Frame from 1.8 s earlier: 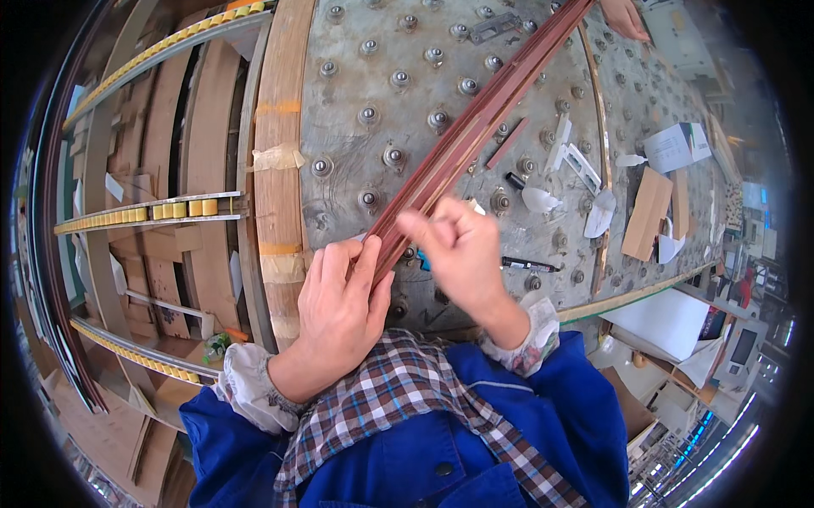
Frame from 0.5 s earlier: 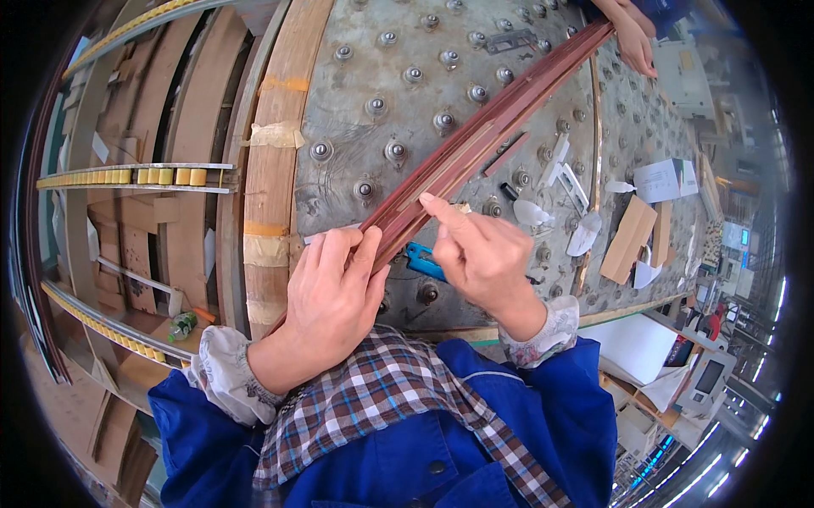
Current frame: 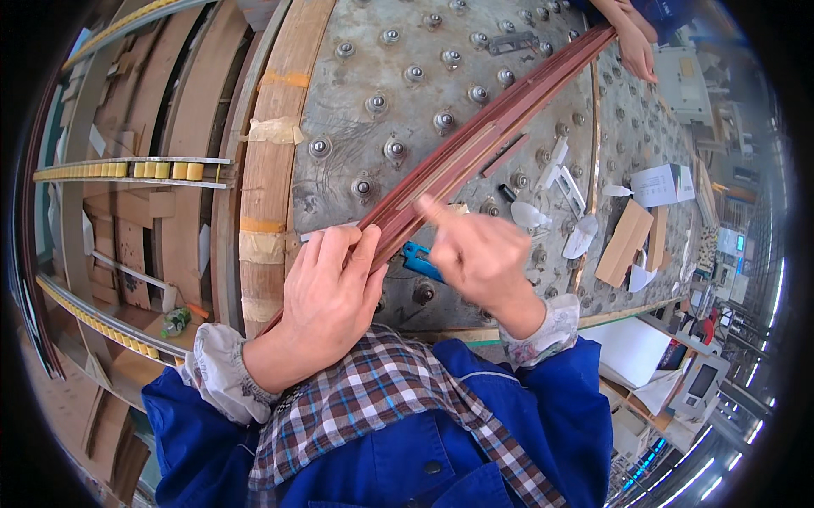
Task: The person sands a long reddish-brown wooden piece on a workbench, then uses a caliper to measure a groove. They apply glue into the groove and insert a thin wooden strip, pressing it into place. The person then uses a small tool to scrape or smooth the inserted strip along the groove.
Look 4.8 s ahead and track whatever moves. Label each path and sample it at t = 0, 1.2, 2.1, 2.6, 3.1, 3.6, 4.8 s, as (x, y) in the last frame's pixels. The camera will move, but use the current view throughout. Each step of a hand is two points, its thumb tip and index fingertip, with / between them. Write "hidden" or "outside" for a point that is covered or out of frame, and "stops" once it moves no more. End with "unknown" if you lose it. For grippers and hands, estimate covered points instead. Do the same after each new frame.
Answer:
long reddish-brown wooden piece: (460, 155) (469, 151) (477, 145) (460, 157) (458, 161) (453, 162) (450, 160)
left hand: (373, 272)/(377, 228) (374, 268)/(375, 218) (396, 233)/(386, 188) (400, 228)/(394, 198) (398, 227)/(390, 205) (394, 233)/(376, 221) (376, 239)/(365, 226)
right hand: (448, 231)/(429, 193) (462, 230)/(465, 202) (446, 262)/(464, 242) (447, 260)/(464, 243) (448, 261)/(466, 243) (449, 261)/(466, 243) (461, 249)/(475, 236)

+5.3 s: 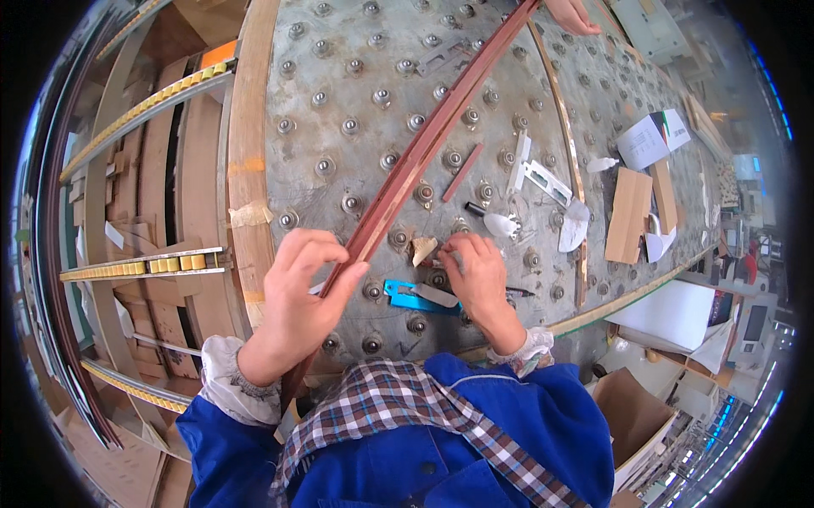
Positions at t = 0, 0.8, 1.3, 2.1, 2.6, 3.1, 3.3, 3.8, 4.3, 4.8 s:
long reddish-brown wooden piece: (404, 178) (419, 168) (424, 166) stops
paper-wrapped brown wax filler stick: (449, 258) (469, 197) (446, 177) (444, 190) (444, 188) (448, 195) (447, 190) (444, 204) (446, 197) (449, 195)
left hand: (357, 269)/(341, 260) (381, 347)/(382, 343) stops
right hand: (445, 256)/(451, 247) (466, 205)/(469, 182) (430, 181)/(437, 157) (425, 181)/(434, 165) stops

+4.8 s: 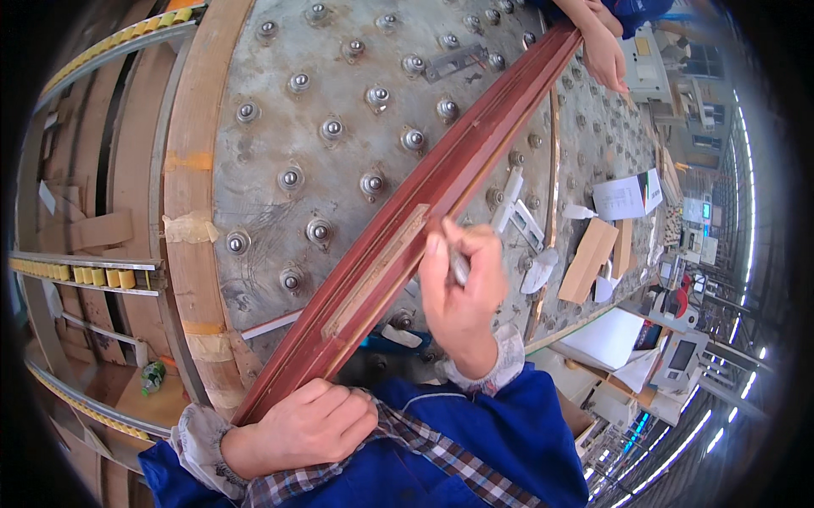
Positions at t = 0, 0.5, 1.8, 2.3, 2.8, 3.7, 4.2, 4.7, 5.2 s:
long reddish-brown wooden piece: (422, 202) (423, 202) (421, 199) (425, 206) (427, 204) (387, 244) (380, 246) (382, 243) (402, 224)
small flat grey strip: (401, 337) (401, 337) (401, 337) (401, 337) (401, 337) (405, 337) (437, 340) (408, 309) (407, 307)
paper-wrapped brown wax filler stick: (453, 257) (452, 255) (457, 242) (456, 258) (453, 263) (417, 274) stops
left hand: (360, 410)/(362, 407) (360, 411)/(362, 409) (361, 410)/(362, 412) (361, 414)/(362, 413) (361, 413)/(361, 412) (339, 402)/(359, 384) (345, 408)/(361, 386) (350, 409)/(363, 392) (349, 415)/(366, 396)
right hand: (426, 239)/(445, 228) (425, 243)/(444, 233) (430, 248)/(448, 231) (436, 238)/(450, 228) (428, 245)/(446, 231) (408, 340)/(419, 330) (418, 322)/(423, 314) (411, 299)/(417, 292) (410, 292)/(420, 283)

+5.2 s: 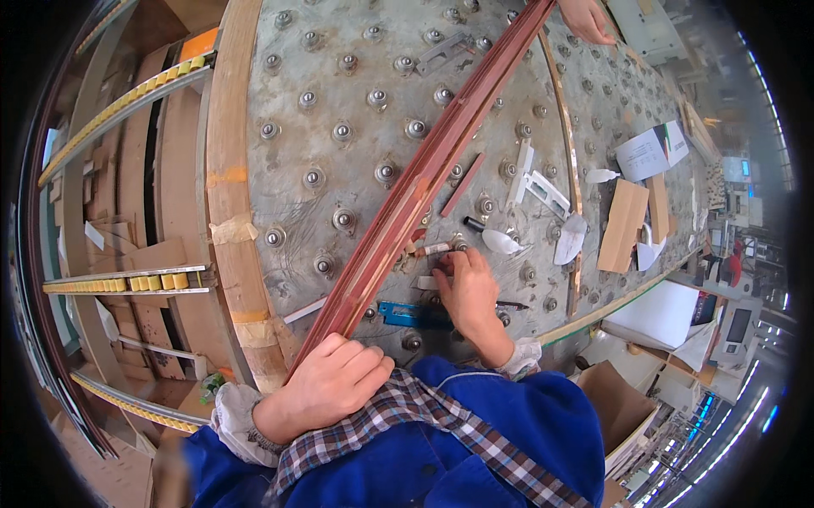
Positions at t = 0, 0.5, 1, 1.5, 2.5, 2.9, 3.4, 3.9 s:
long reddish-brown wooden piece: (408, 201) (420, 182) stops
small dark wax piece: (444, 264) (446, 177) (427, 183) (426, 183) (434, 175) (426, 190) (422, 196) (461, 209)
right hand: (439, 272)/(448, 262) (453, 196)/(459, 180) (437, 192)/(434, 172) (441, 185)/(437, 169) (442, 189)/(437, 174) (438, 197)/(433, 183) (436, 200)/(431, 186) (456, 222)/(458, 207)

